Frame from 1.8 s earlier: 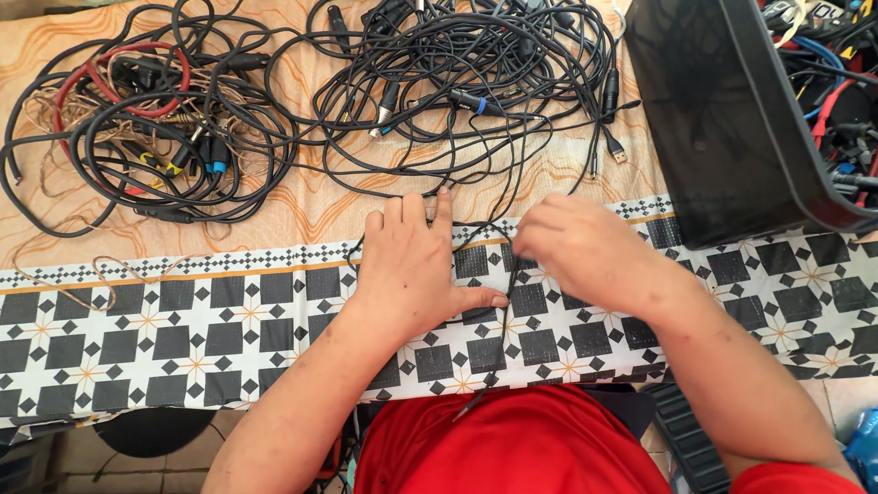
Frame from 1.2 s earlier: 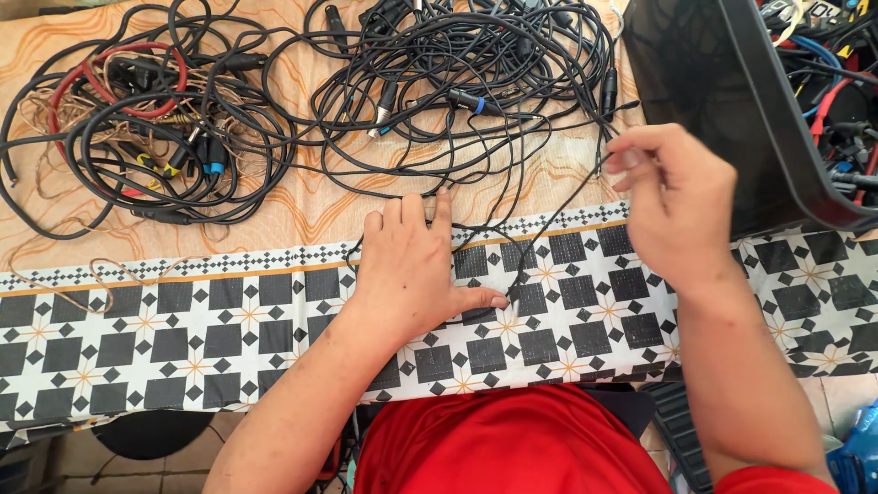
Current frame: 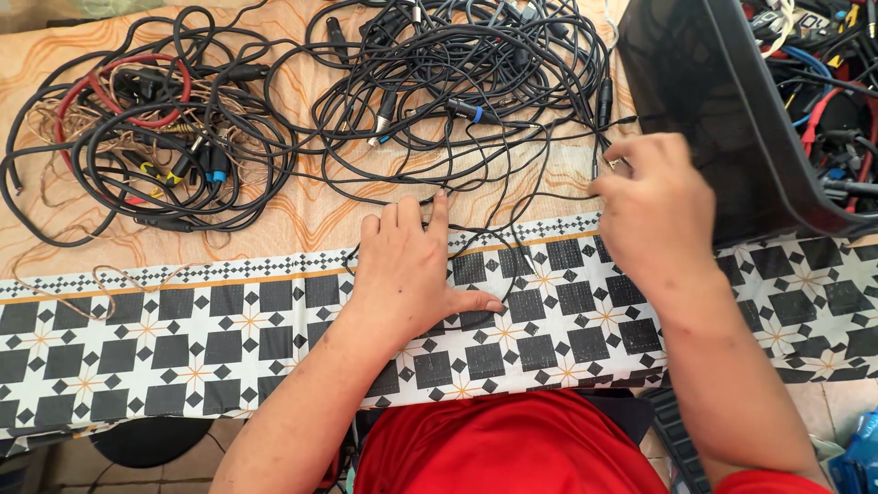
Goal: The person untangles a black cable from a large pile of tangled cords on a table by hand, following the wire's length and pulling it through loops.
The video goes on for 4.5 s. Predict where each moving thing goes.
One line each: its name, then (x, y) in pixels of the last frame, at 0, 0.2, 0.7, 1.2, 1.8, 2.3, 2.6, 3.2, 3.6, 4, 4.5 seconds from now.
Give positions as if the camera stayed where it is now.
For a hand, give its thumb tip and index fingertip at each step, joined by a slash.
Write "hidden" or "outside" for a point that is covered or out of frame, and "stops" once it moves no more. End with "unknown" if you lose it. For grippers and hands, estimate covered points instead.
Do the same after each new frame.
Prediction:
thin black audio cable: (513, 236) (511, 241) (482, 230) (494, 224) (491, 223) (498, 239) (500, 246) (503, 244) stops
left hand: (498, 316)/(436, 193) (494, 310)/(432, 183) (504, 323)/(459, 195) (509, 314)/(475, 200) (481, 247)/(461, 188) (500, 259)/(500, 222) (499, 264)/(498, 240) (494, 268)/(496, 245) (497, 261)/(493, 234) (506, 258)/(491, 230) (502, 257)/(499, 234)
right hand: (615, 181)/(599, 189) (610, 182)/(589, 146) (509, 245)/(491, 221) (515, 227)/(508, 215) (515, 226)/(512, 215) (512, 240)/(512, 230) (518, 248)/(513, 241) (510, 252)/(516, 228) (517, 246)/(510, 222) (521, 244)/(508, 223) (519, 248)/(516, 236)

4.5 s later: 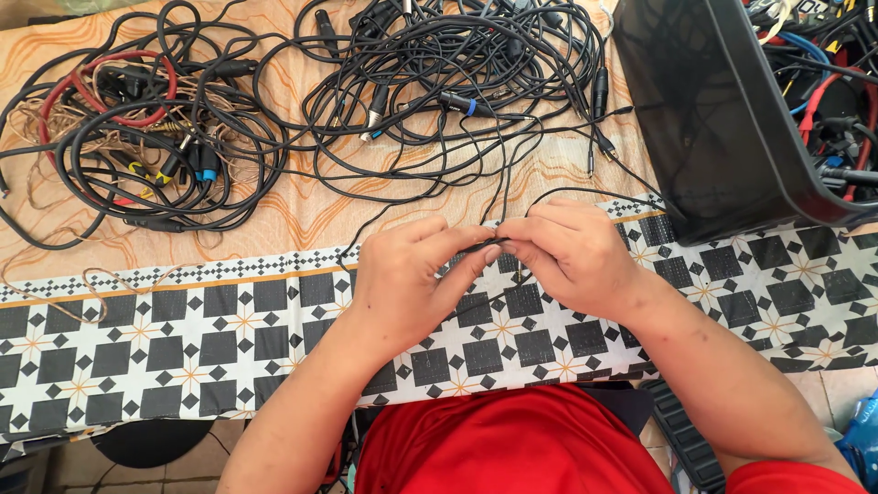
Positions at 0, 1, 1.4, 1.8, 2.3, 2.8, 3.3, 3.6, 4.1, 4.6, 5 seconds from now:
thin black audio cable: (497, 240) (504, 221) (511, 220) (512, 212) (522, 219) (520, 227) (476, 231) (479, 234) (480, 229) (481, 232) (466, 233)
left hand: (491, 254)/(487, 231) (503, 266)/(462, 196) (509, 282)/(453, 226) (501, 261)/(442, 232) (511, 312)/(442, 240) (501, 300)/(428, 240) (433, 201)/(437, 161) (435, 199)/(436, 193) (438, 207)/(435, 204) (440, 211)/(436, 209) (423, 197)/(420, 194)
right hand: (509, 244)/(506, 232) (528, 216)/(523, 241) (538, 195)/(536, 222) (552, 199)/(533, 187) (662, 152)/(659, 96) (670, 170)/(795, 106) (664, 150)/(649, 118) (595, 164)/(616, 124) (493, 258)/(488, 251) (521, 215)/(516, 211) (590, 189)/(573, 197)

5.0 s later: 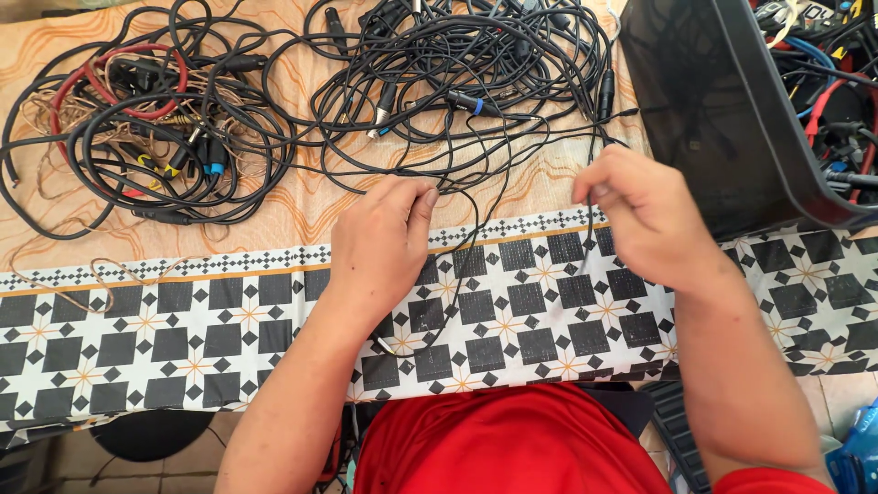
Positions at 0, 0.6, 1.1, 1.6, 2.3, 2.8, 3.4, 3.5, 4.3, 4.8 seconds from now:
thin black audio cable: (475, 231) (479, 238) (490, 243) (500, 247) (498, 242) (497, 244) (500, 239) (498, 232) (510, 211) (498, 219)
left hand: (433, 193)/(430, 191) (473, 230)/(474, 226) (493, 267)/(485, 232) (500, 287)/(491, 242) (489, 253)/(491, 237) (500, 273)/(491, 234) (483, 237)/(481, 227) (480, 236)/(484, 226) (463, 234)/(456, 219) (380, 176)/(376, 168)
right hand: (600, 190)/(582, 197) (492, 244)/(489, 224) (510, 246)/(507, 238) (512, 243)/(512, 237) (503, 272)/(504, 222) (513, 250)/(507, 234) (521, 230)/(520, 221) (524, 241)/(517, 229) (578, 202)/(594, 217) (747, 136)/(723, 159)

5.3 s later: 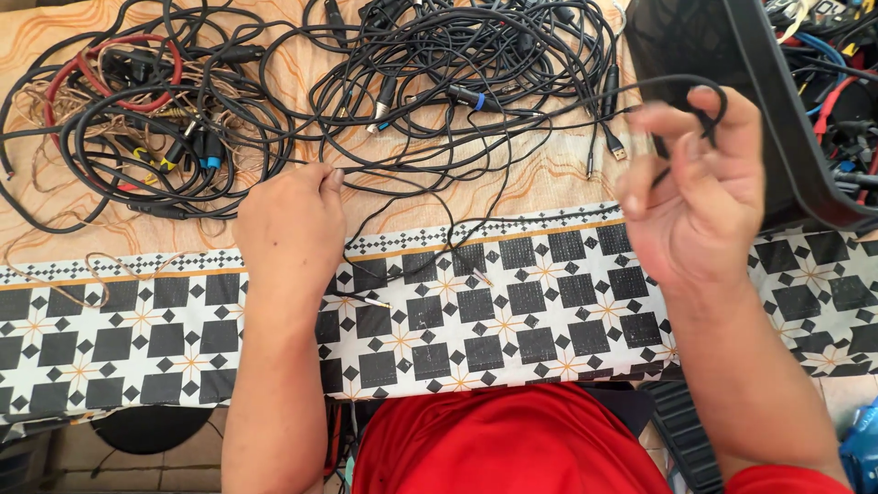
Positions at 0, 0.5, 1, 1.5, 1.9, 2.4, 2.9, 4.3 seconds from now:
thin black audio cable: (450, 226) (490, 209) (495, 238) (499, 238) (507, 238) (503, 237) (499, 242) (516, 234)
left hand: (336, 172)/(329, 175) (419, 197)/(416, 201) (474, 274)/(477, 235) (478, 272)/(476, 211) (497, 251)/(496, 230) (492, 245)/(492, 227) (489, 254)/(494, 216) (497, 263)/(502, 218)
right hand: (684, 144)/(692, 112) (587, 186)/(579, 129) (520, 239)/(511, 225) (531, 242)/(511, 233) (527, 239)/(517, 227) (526, 241)/(515, 217) (517, 242)/(503, 223) (533, 240)/(567, 256)

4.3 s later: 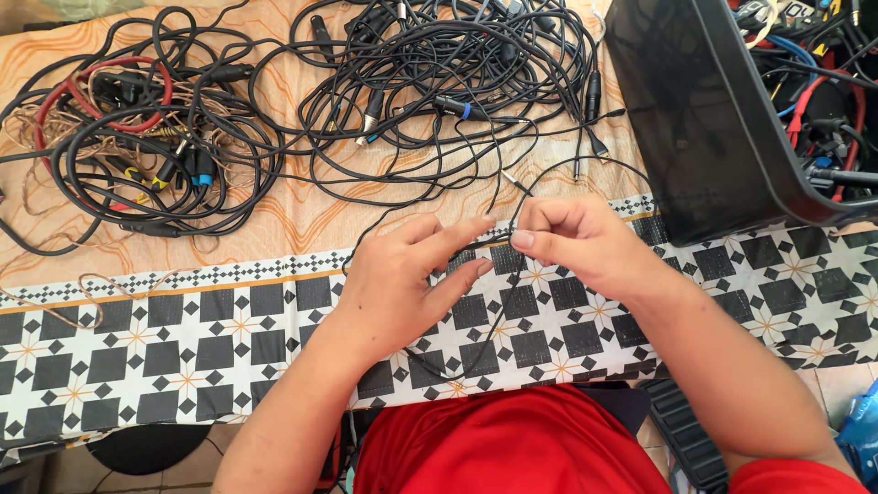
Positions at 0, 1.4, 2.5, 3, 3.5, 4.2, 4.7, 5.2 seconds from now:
thin black audio cable: (501, 237) (470, 232) (482, 231) (489, 258) (489, 252) (476, 226) (462, 228) (476, 245)
left hand: (483, 267)/(486, 222) (367, 208)/(361, 208) (444, 232)/(440, 224) (452, 269)/(454, 266) (460, 260)/(460, 254) (441, 229)/(438, 223) (453, 251)/(456, 234) (462, 274)/(459, 238)
right hand: (519, 242)/(552, 256) (642, 149)/(671, 95) (552, 189)/(556, 158) (511, 209)/(511, 202) (478, 163)/(483, 161) (457, 169)/(446, 151) (473, 227)/(464, 217) (488, 243)/(479, 235)

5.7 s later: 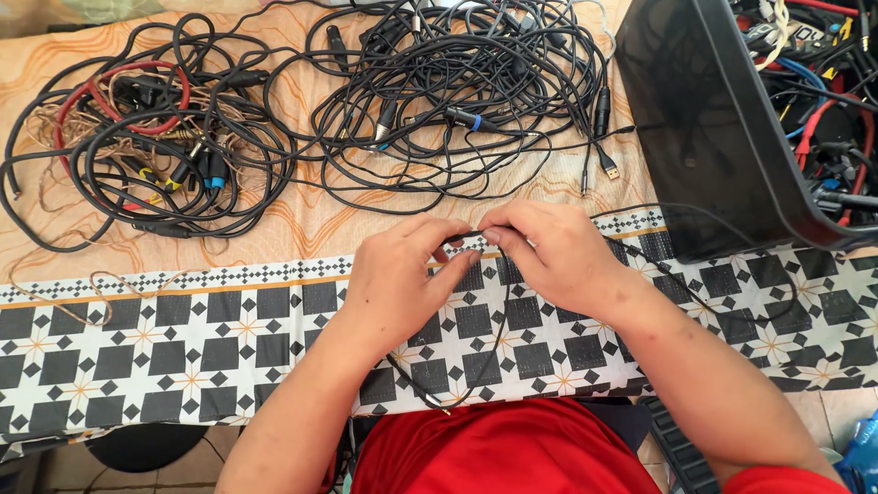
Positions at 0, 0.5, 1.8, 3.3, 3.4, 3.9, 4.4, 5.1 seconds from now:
thin black audio cable: (480, 236) (482, 250) (483, 242) (488, 233) (489, 232) (504, 232) (527, 227) (514, 204)
left hand: (473, 257)/(464, 231) (479, 266)/(474, 244) (469, 259)/(467, 234) (465, 238)/(465, 223) (469, 244)/(469, 228) (468, 244)/(469, 227) (409, 210)/(404, 202) (382, 207)/(377, 195)
right hand: (492, 234)/(488, 227) (494, 242)/(493, 232) (504, 242)/(486, 226) (499, 248)/(502, 240) (502, 239)/(508, 240) (528, 207)/(522, 233) (669, 155)/(645, 179) (673, 167)/(647, 122)

